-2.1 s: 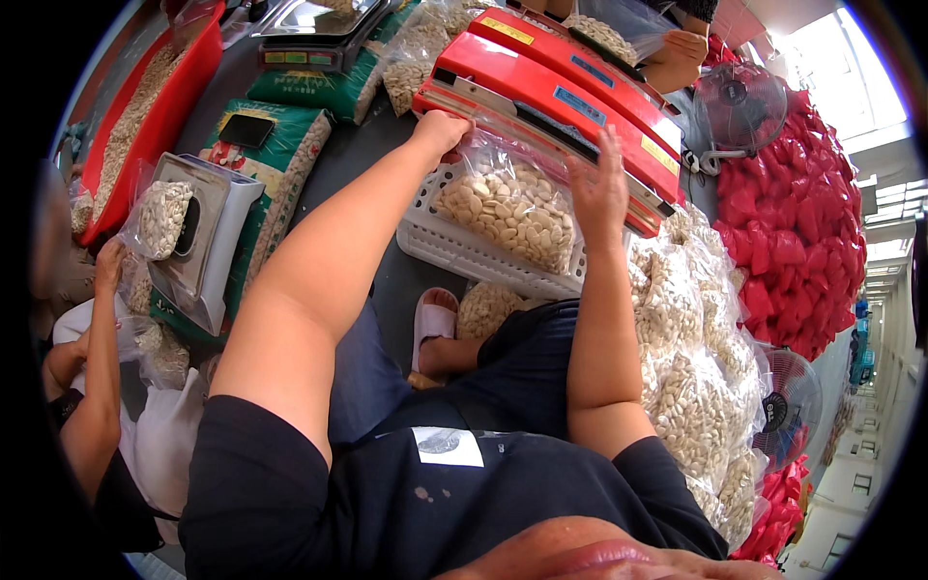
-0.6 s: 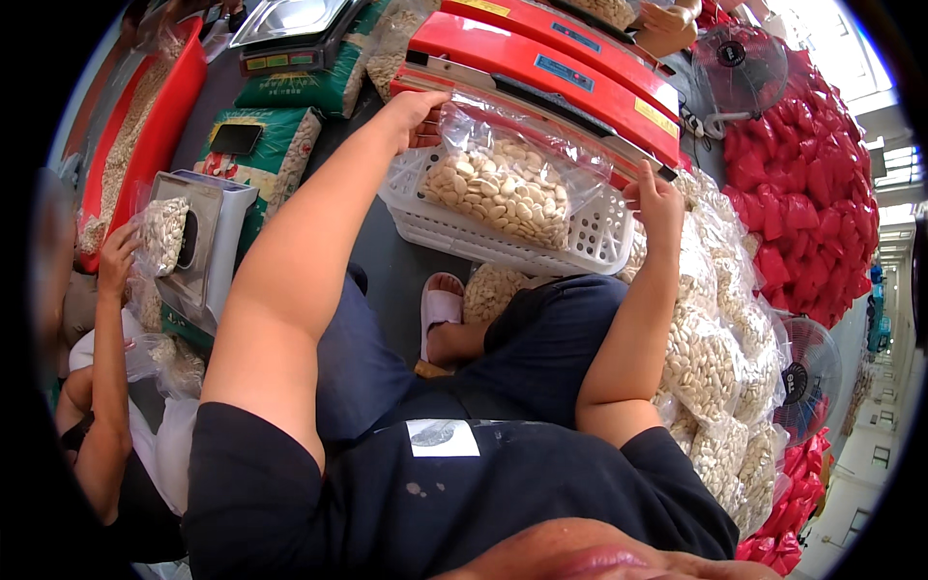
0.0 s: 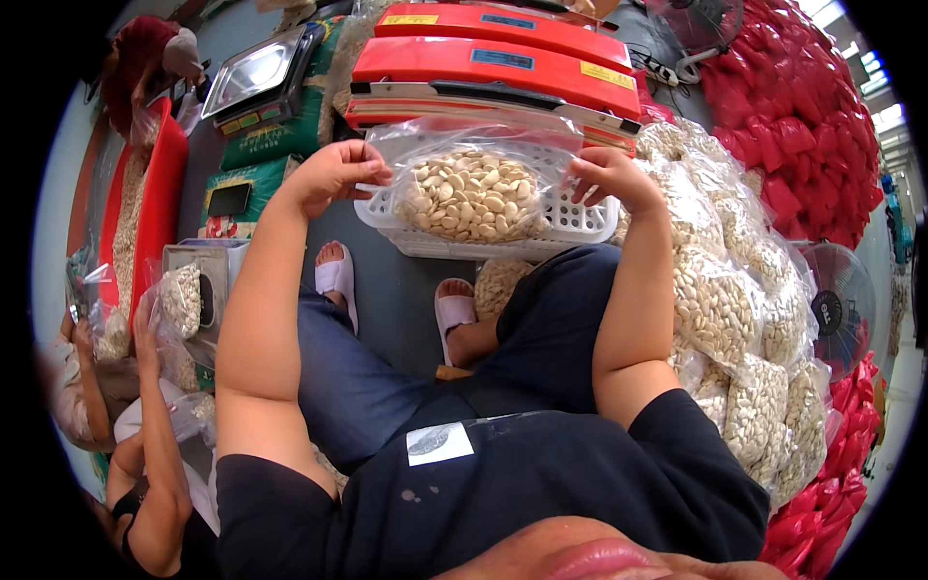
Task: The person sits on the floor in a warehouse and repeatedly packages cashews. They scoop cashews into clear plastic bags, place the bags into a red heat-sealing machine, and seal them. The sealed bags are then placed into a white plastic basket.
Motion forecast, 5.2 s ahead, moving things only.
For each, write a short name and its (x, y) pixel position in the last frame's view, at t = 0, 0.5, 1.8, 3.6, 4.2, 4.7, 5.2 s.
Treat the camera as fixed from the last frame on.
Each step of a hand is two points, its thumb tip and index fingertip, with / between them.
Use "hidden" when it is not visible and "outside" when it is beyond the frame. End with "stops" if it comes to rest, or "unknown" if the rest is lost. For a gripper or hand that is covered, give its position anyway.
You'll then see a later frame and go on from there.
clear plastic bag of nuts: (471, 188) (711, 238) hidden hidden hidden hidden hidden
clear plastic bag of nuts: hidden hidden hidden hidden (320, 425) (196, 312) (432, 173)
right hand: (560, 169)/(567, 190) (793, 219)/(769, 259) (820, 442)/(803, 453) (503, 480)/(496, 474) (487, 356)/(477, 348) (449, 286)/(426, 249) (468, 169)/(482, 168)

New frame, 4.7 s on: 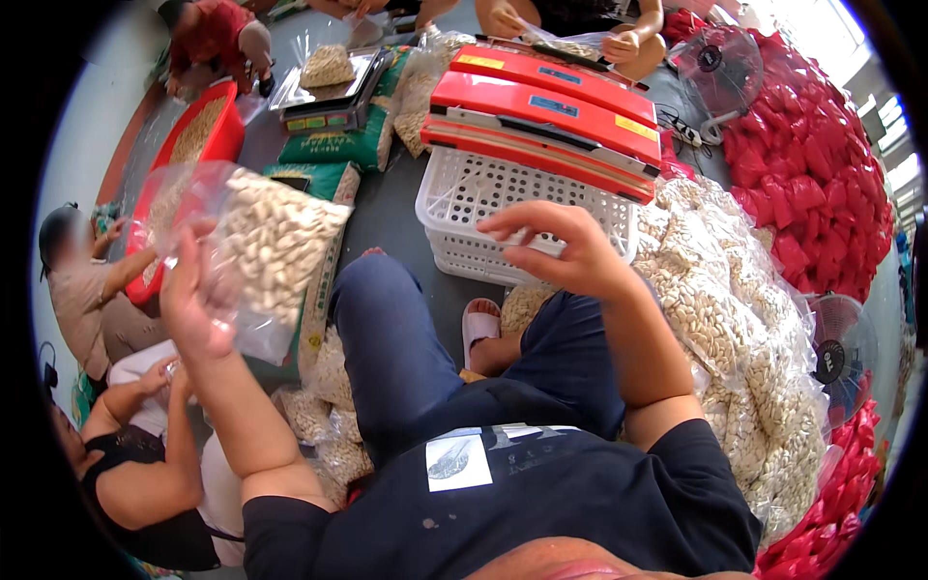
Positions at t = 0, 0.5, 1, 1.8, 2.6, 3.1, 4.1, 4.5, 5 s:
clear plastic bag of nuts: (268, 246) (491, 187) (474, 197) (491, 183) (490, 179) (490, 190) (494, 190) (500, 188) (502, 207)
left hand: (184, 238)/(211, 230) (485, 146)/(486, 148) (477, 158)/(474, 152) (399, 126)/(413, 121) (420, 111)/(412, 119) (418, 116)/(428, 126) (425, 136)/(433, 141) (414, 124)/(424, 142) (454, 135)/(452, 153)
right hand: (510, 258)/(496, 226) (520, 189)/(531, 190) (482, 184)/(494, 156) (582, 156)/(587, 160) (607, 156)/(601, 156) (606, 156)/(596, 156) (593, 154)/(590, 156) (595, 154)/(587, 164) (588, 170)/(585, 184)

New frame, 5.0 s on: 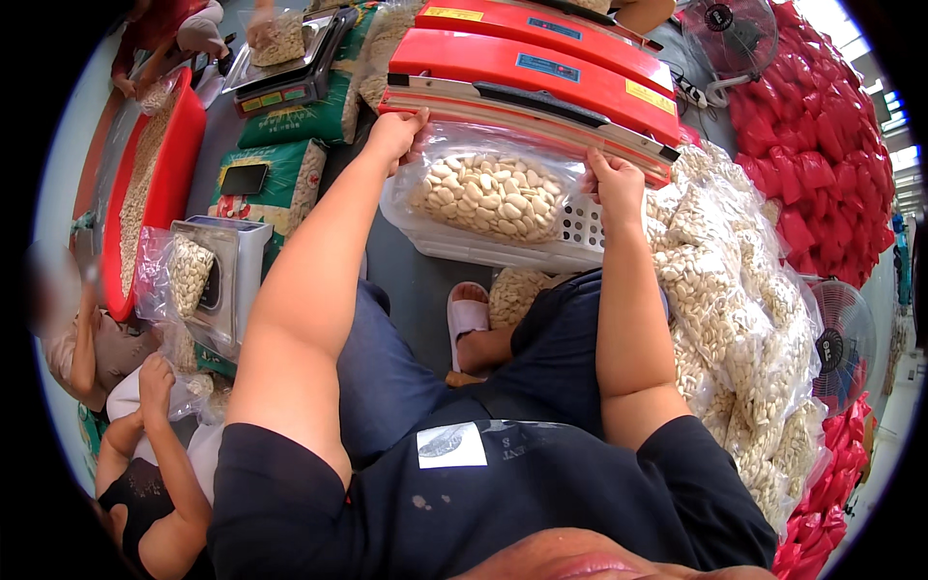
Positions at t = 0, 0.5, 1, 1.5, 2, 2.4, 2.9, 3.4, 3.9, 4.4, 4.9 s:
clear plastic bag of nuts: (489, 191) (491, 183) (492, 182) (482, 184) (478, 181) (480, 179) (493, 179) (494, 198) (508, 211) (837, 514) hidden
left hand: (428, 105)/(427, 126) (423, 108)/(429, 121) (430, 111)/(432, 121) (430, 110)/(431, 120) (425, 111)/(427, 122) (428, 110)/(428, 123) (423, 113)/(427, 118) (398, 153)/(397, 152) (361, 122)/(365, 123) (450, 127)/(449, 133) (307, 193)/(320, 189)
right hand: (594, 147)/(589, 164) (594, 152)/(588, 164) (599, 148)/(591, 166) (522, 133)/(533, 111) (519, 139)/(531, 114) (519, 136)/(531, 116) (601, 152)/(604, 183) (610, 190)/(604, 196) (588, 209)/(577, 238) (825, 539)/(826, 526) (795, 428)/(797, 420)

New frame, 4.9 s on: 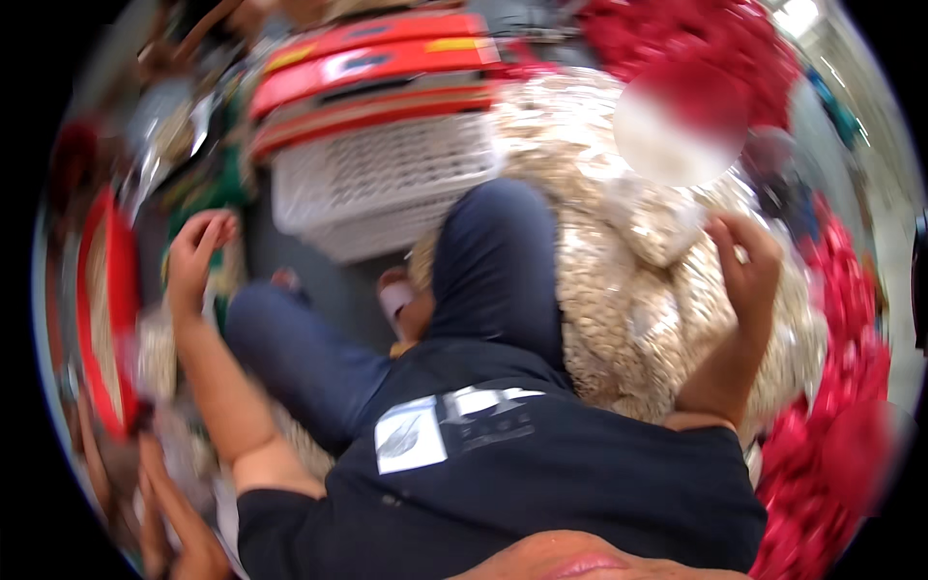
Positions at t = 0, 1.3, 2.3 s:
clear plastic bag of nuts: hidden (297, 458) (279, 179)
left hand: (213, 226)/(222, 222) (307, 432)/(297, 440) (266, 150)/(276, 141)
right hand: (716, 223)/(716, 217) (427, 245)/(429, 243) (322, 160)/(324, 133)

